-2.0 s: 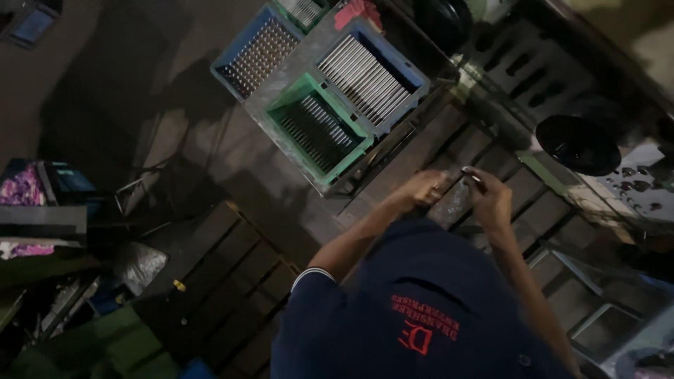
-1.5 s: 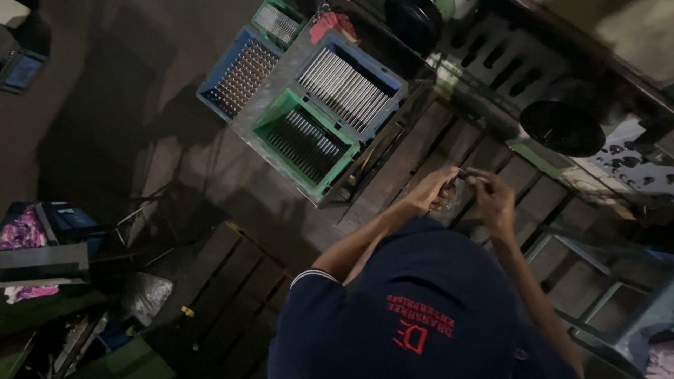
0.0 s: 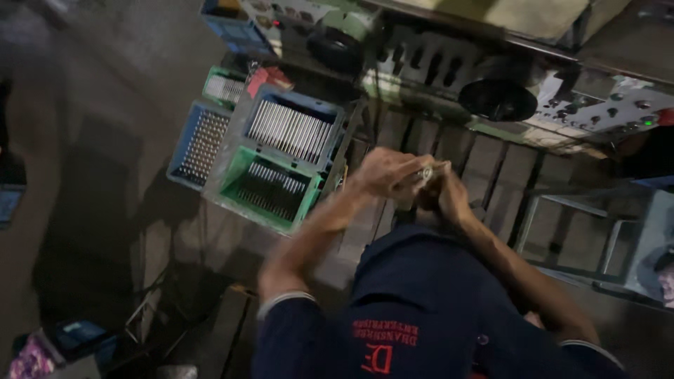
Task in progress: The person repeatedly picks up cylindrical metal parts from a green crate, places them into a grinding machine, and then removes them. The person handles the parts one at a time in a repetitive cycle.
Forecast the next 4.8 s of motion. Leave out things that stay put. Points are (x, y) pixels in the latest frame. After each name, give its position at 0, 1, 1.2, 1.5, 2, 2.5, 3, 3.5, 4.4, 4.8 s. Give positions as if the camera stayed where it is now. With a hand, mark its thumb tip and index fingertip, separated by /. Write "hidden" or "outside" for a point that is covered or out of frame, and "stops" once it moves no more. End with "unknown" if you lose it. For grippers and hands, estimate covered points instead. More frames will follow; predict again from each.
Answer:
cylindrical steel shaft: (423, 179) (365, 216) (392, 195) (434, 163) (407, 193) (422, 171) (410, 189) (426, 141) outside outside
metal drive dog collar: (427, 173) (364, 203) (392, 181) (433, 148) (402, 178) (417, 156) (404, 174) (417, 129) outside outside
left hand: (424, 179)/(436, 158) (376, 207)/(376, 204) (402, 190)/(403, 189) (445, 161)/(438, 165) (411, 193)/(410, 196) (424, 179)/(421, 180) (409, 197)/(408, 195) (425, 141)/(421, 141) outside outside
right hand: (442, 164)/(425, 182) (523, 258)/(516, 260) (534, 228)/(530, 231) (581, 181)/(571, 189) (556, 218)/(556, 214) (577, 178)/(562, 180) (570, 154)/(563, 160) outside outside outside

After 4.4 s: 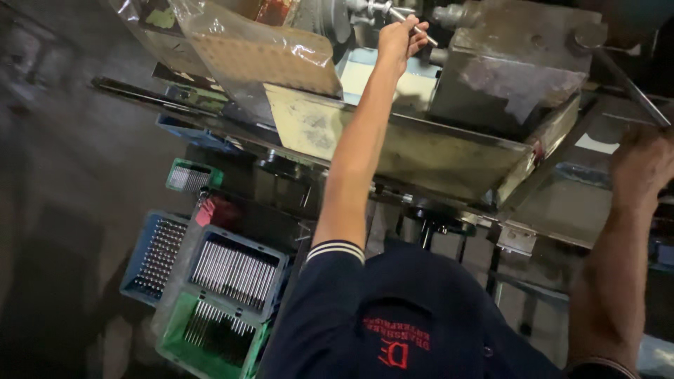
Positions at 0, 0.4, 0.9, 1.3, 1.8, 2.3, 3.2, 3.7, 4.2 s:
cylindrical steel shaft: (413, 27) (409, 21) (399, 31) (402, 46) (404, 18) (395, 20) (412, 21) hidden hidden
cylindrical steel shaft: (400, 9) (400, 9) (407, 15) (413, 30) (389, 33) (382, 36) (466, 209) (484, 325) (473, 322)
metal drive dog collar: (386, 9) (385, 11) (387, 32) (389, 47) (388, 18) (377, 20) hidden hidden hidden
metal drive dog collar: (371, 6) (371, 6) (381, 10) (391, 24) (365, 27) (356, 32) (457, 193) (488, 308) (473, 300)
left hand: (412, 14)/(417, 21) (410, 12)/(414, 16) (410, 7)/(408, 13) (417, 18)/(419, 21) (411, 9)/(413, 12) (399, 7)/(401, 11) (467, 184)/(473, 176) (487, 313)/(491, 303) (472, 312)/(466, 298)
right hand: (635, 141)/(635, 137) (640, 137)/(627, 137) (646, 134)/(635, 142) (646, 132)/(640, 141) (652, 137)/(642, 143) (643, 134)/(643, 138) (512, 254)/(507, 252) (529, 248)/(523, 246) (472, 283)/(461, 282)

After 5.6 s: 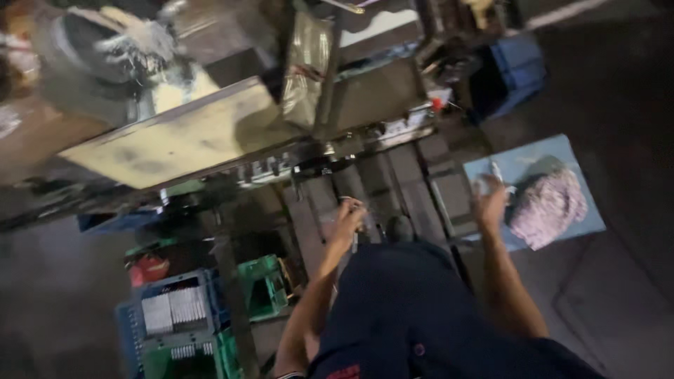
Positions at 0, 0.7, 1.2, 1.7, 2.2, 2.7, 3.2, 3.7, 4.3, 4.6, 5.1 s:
cylindrical steel shaft: (355, 226) (342, 210) (343, 199) (341, 190) (334, 198) (334, 203) (335, 205) (334, 210) (352, 211) (355, 214) (352, 216)
metal drive dog collar: (352, 203) (335, 195) (326, 194) (304, 189) (292, 194) (291, 197) (292, 201) (289, 205) (306, 205) stops
silver micrometer: (499, 180) (499, 180) (494, 180) (410, 145) (338, 175) (339, 177) (335, 180) (330, 186) (323, 188) stops
left hand: (362, 211)/(360, 206) (344, 195)/(339, 191) (342, 191)/(331, 190) (309, 184)/(315, 189) (299, 192)/(307, 196) (297, 197)/(307, 199) (299, 201)/(307, 201) (319, 215)/(304, 203) (315, 206)/(323, 205) stops
right hand: (471, 182)/(481, 177) (541, 186)/(553, 185) (491, 180)/(507, 175) (418, 138)/(407, 142) (350, 151)/(329, 159) (347, 154)/(334, 164) (362, 141)/(325, 163) (361, 148)/(322, 167) (344, 158)/(319, 171) (340, 162)/(325, 178) (357, 150)/(324, 175)

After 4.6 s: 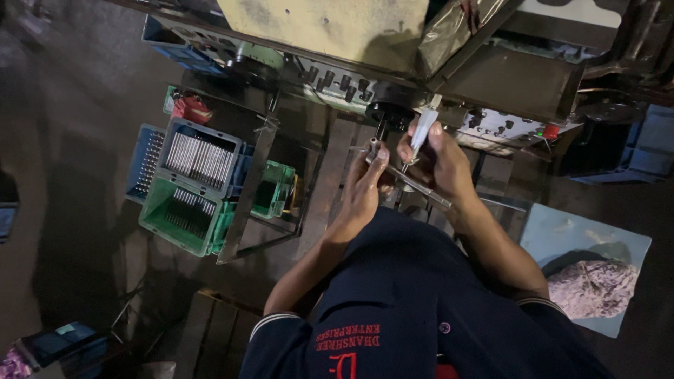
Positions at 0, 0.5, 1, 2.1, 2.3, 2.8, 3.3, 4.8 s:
cylindrical steel shaft: (413, 181) (410, 182) (404, 172) (433, 183) (432, 175) (392, 178) (380, 164) (219, 149)
metal drive dog collar: (374, 147) (373, 148) (368, 151) (415, 153) (419, 146) (386, 146) (379, 147) (372, 179)
silver micrometer: (419, 139) (419, 142) (450, 148) (568, 239) stops
left hand: (382, 153)/(388, 157) (382, 152)/(391, 157) (376, 153)/(384, 153) (422, 154)/(426, 153) (429, 148)/(433, 154) (388, 145)/(391, 146) (380, 152)/(378, 147) (223, 144)/(223, 134)
right hand: (439, 121)/(410, 130) (465, 119)/(410, 125) (462, 144)/(445, 144) (477, 161)/(467, 154) (439, 133)/(413, 141) (410, 137)/(410, 146) (397, 143)/(394, 156) (361, 175)/(361, 178)

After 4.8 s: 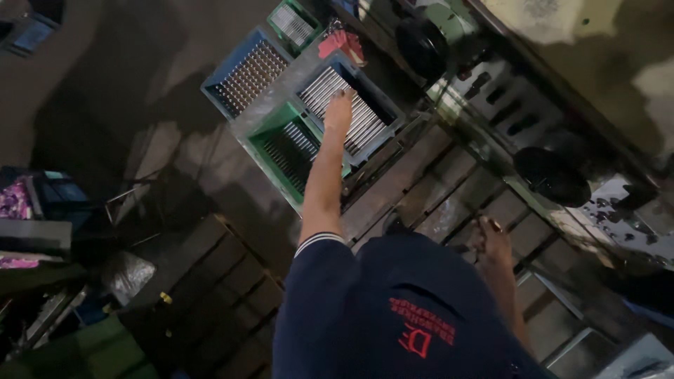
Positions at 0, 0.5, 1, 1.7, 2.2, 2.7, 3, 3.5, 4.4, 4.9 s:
cylindrical steel shaft: hidden hidden hidden (458, 231) (551, 239) (618, 235) (637, 239) (652, 248) outside outside
metal drive dog collar: (493, 225) (494, 232) (465, 230) (484, 212) (570, 224) (631, 225) (644, 229) (656, 238) outside outside
left hand: (349, 102)/(355, 92) (315, 108)/(317, 105) (313, 163)/(310, 152) (470, 211)/(471, 221) (574, 218)/(575, 224) (637, 230)/(637, 220) (642, 232)/(656, 227) (664, 243)/(665, 236) outside outside
right hand: (484, 215)/(477, 217) (482, 224)/(480, 231) (458, 225)/(456, 226) (487, 226)/(492, 209) (603, 239)/(580, 239) (644, 234)/(618, 254) (667, 253)/(650, 261) outside/(658, 268) outside (647, 261)/(629, 288)

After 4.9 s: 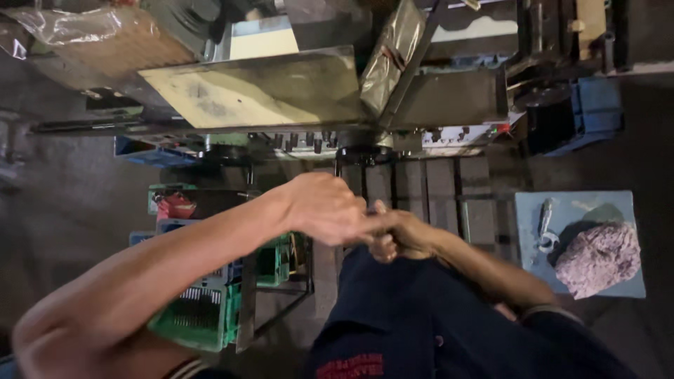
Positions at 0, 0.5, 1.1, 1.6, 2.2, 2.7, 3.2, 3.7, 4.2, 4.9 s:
cylindrical steel shaft: hidden hidden outside outside outside (303, 6) (300, 5) (294, 1) (277, 5) (396, 192)
cylindrical steel shaft: (337, 156) (293, 119) outside outside (295, 1) outside outside outside outside hidden
metal drive dog collar: hidden hidden outside outside outside (283, 8) (284, 8) (278, 3) outside (396, 178)
metal drive dog collar: (355, 152) (322, 119) outside outside (291, 9) outside outside outside hidden hidden
left hand: (361, 226)/(397, 208) (296, 117)/(296, 105) outside outside outside outside outside outside (286, 6)/outside (400, 194)/(395, 180)
right hand: (377, 203)/(380, 230) (398, 138)/(389, 153) (497, 24)/(496, 19) (498, 12)/(499, 18) outside outside (507, 11)/(510, 12) (519, 41)/(512, 41) (445, 142)/(440, 140) (410, 172)/(406, 176)

